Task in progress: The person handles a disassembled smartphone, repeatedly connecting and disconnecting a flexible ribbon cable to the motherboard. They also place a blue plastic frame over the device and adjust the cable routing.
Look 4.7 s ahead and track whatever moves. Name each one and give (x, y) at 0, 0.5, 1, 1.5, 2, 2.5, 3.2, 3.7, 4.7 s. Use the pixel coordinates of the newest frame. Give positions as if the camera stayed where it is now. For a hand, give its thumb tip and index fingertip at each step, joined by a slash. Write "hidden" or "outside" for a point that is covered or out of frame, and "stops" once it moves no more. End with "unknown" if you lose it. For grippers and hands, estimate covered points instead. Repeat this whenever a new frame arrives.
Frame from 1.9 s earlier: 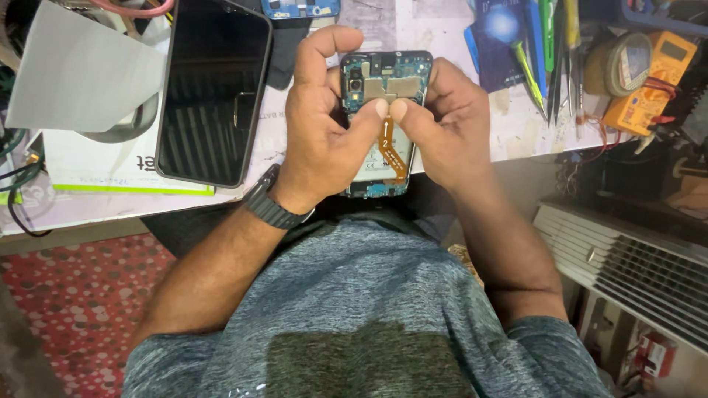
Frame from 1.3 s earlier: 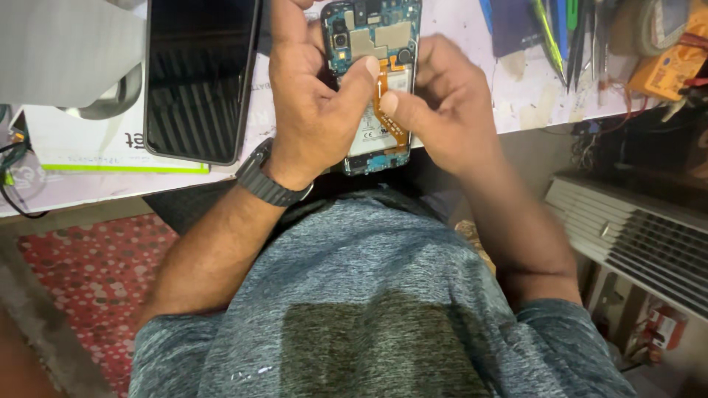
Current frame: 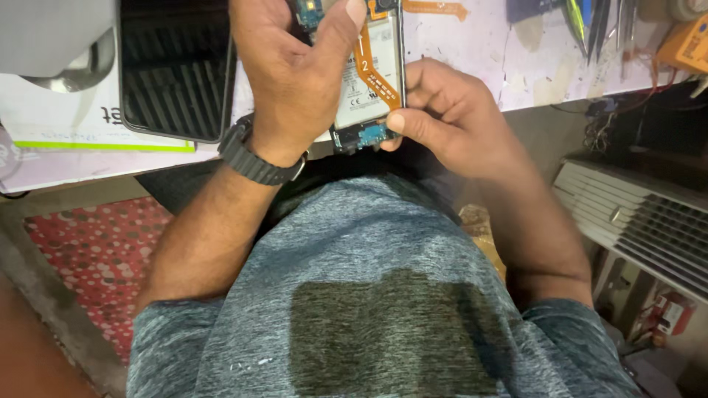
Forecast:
disassembled smartphone: (358, 55) (350, 52) (354, 44) (363, 11) outside outside outside outside outside
orange ribbon cable marked 1: (429, 8) (429, 8) (429, 8) (429, 8) (419, 6) (419, 0) (419, 57) (408, 93) (411, 37)
left hand: (351, 6)/outside (349, 4)/outside (359, 5)/outside (377, 15)/outside (336, 15)/outside outside outside (327, 6)/outside (396, 24)/(392, 19)
right hand: (392, 120)/(381, 98) (390, 116)/(377, 92) (384, 96)/(379, 83) (387, 68)/(381, 57) (463, 14)/outside (450, 36)/outside (437, 133)/(467, 61) (426, 131)/(438, 106) (416, 73)/(436, 56)

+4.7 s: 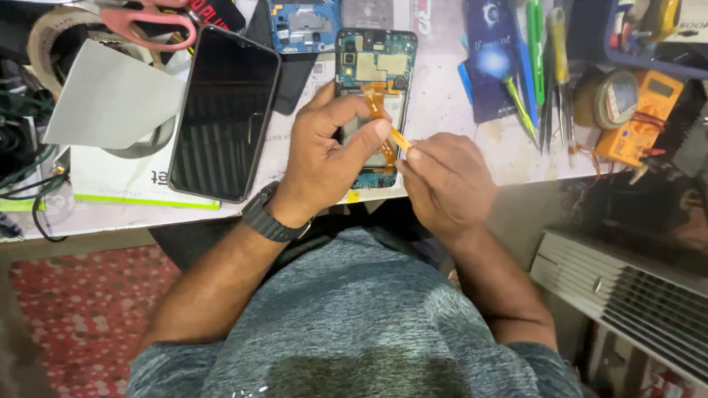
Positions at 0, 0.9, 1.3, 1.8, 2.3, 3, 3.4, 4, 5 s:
disassembled smartphone: (373, 107) (374, 118) (388, 132) (385, 118) (382, 116) (386, 109) stops
orange ribbon cable marked 1: (396, 136) hidden hidden (417, 124) (401, 139) (396, 116) (389, 116) stops
left hand: (385, 128)/(383, 124) (370, 141)/(355, 80) (380, 151)/(371, 93) (379, 151)/(389, 132) (370, 147)/(381, 132) (367, 146)/(376, 120) (365, 149)/(375, 119) (371, 155)/(373, 119) (372, 152)/(373, 120)
right hand: (400, 160)/(413, 151) (436, 152)/(429, 140) (413, 146)/(414, 138) (430, 136)/(430, 125) (398, 153)/(401, 145) (396, 146)/(413, 121) (393, 145)/(403, 130) stops

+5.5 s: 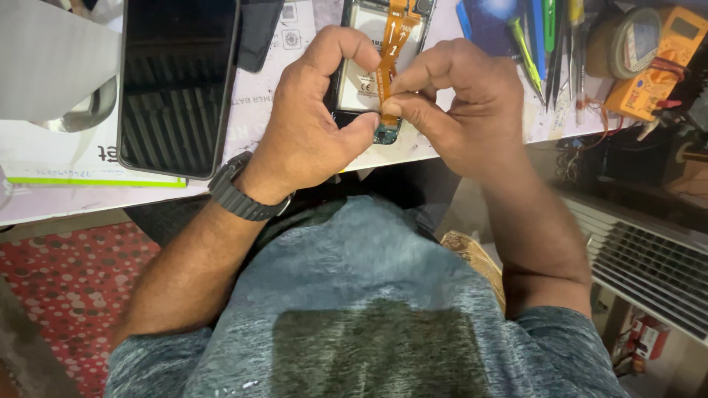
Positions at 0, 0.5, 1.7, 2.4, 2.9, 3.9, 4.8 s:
orange ribbon cable marked 1: (386, 64) (385, 62) (372, 58) (374, 56) (366, 54) (360, 49) (361, 57)
left hand: (372, 114)/(364, 73) (366, 114)/(360, 72) (369, 107)/(353, 71) (364, 114)/(353, 69) (368, 109)/(351, 66) (372, 108)/outside (381, 112)/outside
right hand: (389, 100)/(404, 94) (386, 99)/(402, 92) (390, 113)/(429, 53) (391, 110)/(429, 40) (397, 113)/(428, 39) (390, 111)/(425, 33) (387, 115)/(420, 38)

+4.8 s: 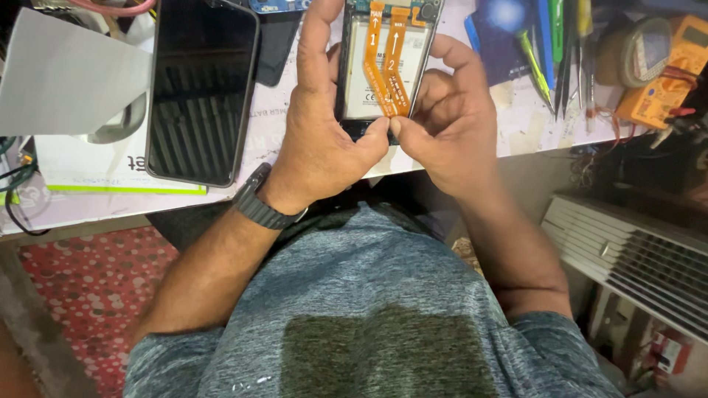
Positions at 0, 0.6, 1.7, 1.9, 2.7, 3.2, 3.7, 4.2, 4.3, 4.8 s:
disassembled smartphone: (386, 57) (387, 55) (382, 56) (383, 56) (389, 42) (385, 44) (383, 57) (387, 60) (381, 58) (377, 60)
orange ribbon cable marked 1: (371, 66) (374, 62) (368, 61) (367, 64) (369, 72) (374, 85) (363, 94) (363, 97) (361, 94) (368, 80)
left hand: (389, 119)/(321, 6) (377, 114)/(317, 6) (370, 115)/(317, 8) (379, 119)/(323, 7) (372, 126)/outside (377, 128)/(329, 7) (374, 119)/(326, 13) (372, 112)/(321, 15) (370, 110)/(320, 13) (371, 109)/(313, 13)
right hand: (395, 122)/(428, 48) (401, 121)/(430, 48) (392, 120)/(425, 42) (395, 121)/(424, 44) (382, 84)/outside (373, 83)/(384, 35) (388, 65)/(404, 40) (411, 103)/(448, 40) (413, 110)/(444, 50) (412, 121)/(444, 66)

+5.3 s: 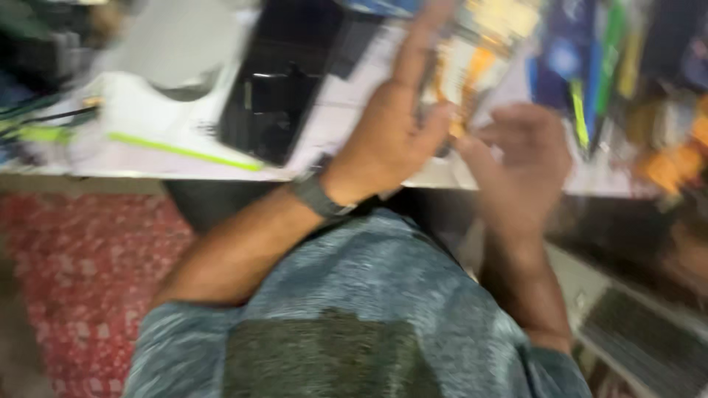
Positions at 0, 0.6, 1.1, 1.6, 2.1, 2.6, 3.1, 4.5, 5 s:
disassembled smartphone: (473, 61) (479, 66) (475, 74) (478, 86) (472, 86) (469, 90) (467, 92) (477, 89) (478, 91)
orange ribbon cable marked 1: (440, 88) (470, 82) (447, 89) (453, 91) (459, 88) (458, 90) (457, 92) (465, 90) (470, 92)
left hand: (446, 109)/(430, 12) (457, 92)/(479, 37) (455, 106)/(446, 35) (460, 110)/(458, 69) (460, 104)/(464, 75) (459, 106)/(466, 79) (459, 111)/(463, 85) (455, 130)/(475, 74) (461, 134)/(480, 78)
right hand: (466, 143)/(506, 114) (514, 138)/(547, 128) (477, 125)/(507, 68) (466, 134)/(480, 94) (465, 140)/(475, 102) (462, 142)/(472, 105) (461, 144)/(475, 107) (467, 149)/(481, 98) (466, 149)/(480, 101)

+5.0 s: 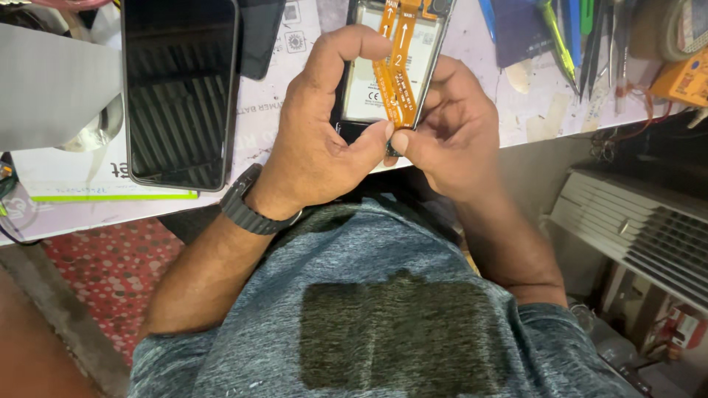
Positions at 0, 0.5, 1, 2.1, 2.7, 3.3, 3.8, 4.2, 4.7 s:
disassembled smartphone: (392, 64) (393, 62) (397, 59) (395, 59) (391, 52) (398, 51) stops
left hand: (382, 122)/(373, 56) (377, 122)/(371, 56) (362, 115)/(368, 57) (382, 123)/(366, 50) (387, 116)/(365, 46) (368, 118)/(367, 53) (366, 118)/(365, 52) (365, 119)/(364, 55) (386, 120)/(366, 53)
right hand: (398, 136)/(409, 71) (400, 132)/(410, 65) (400, 131)/(407, 73) (395, 124)/(410, 63) (403, 125)/(408, 68) (403, 120)/(413, 63) (405, 121)/(414, 66) (403, 121)/(409, 66) (398, 121)/(410, 64)

